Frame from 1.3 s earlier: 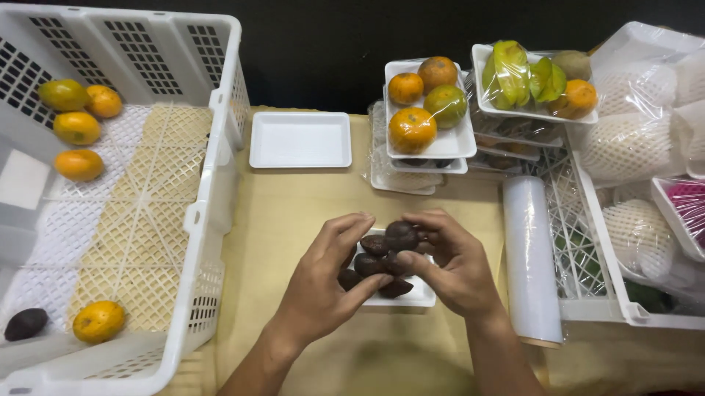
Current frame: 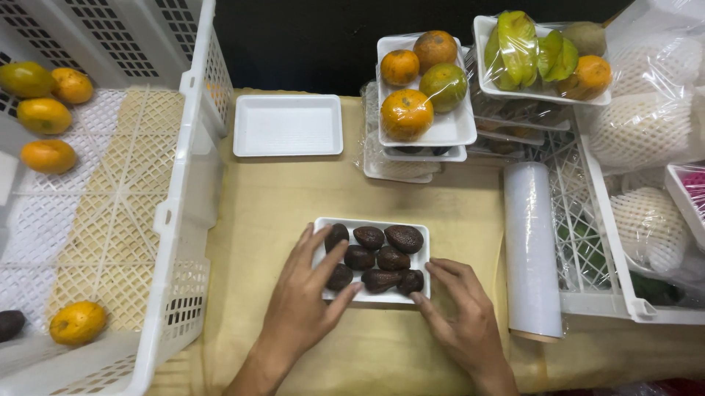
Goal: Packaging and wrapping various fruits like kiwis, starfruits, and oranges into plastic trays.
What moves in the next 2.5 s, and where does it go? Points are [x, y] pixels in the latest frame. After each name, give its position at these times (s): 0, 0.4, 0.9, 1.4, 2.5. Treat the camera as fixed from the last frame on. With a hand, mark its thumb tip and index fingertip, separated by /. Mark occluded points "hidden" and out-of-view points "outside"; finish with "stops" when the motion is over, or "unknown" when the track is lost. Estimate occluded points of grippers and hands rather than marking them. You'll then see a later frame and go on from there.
roll of clear plastic wrap: [532, 251] [532, 251] [532, 251] [513, 260] [536, 332]
left hand: [358, 286]/[346, 245] [343, 286]/[323, 246] [424, 348]/[414, 315] [495, 357]/[465, 294] outside/[475, 356]
right hand: [417, 295]/[427, 266] [432, 278]/[427, 262] [509, 309]/[544, 277] [546, 302]/[544, 270] [572, 355]/[487, 307]

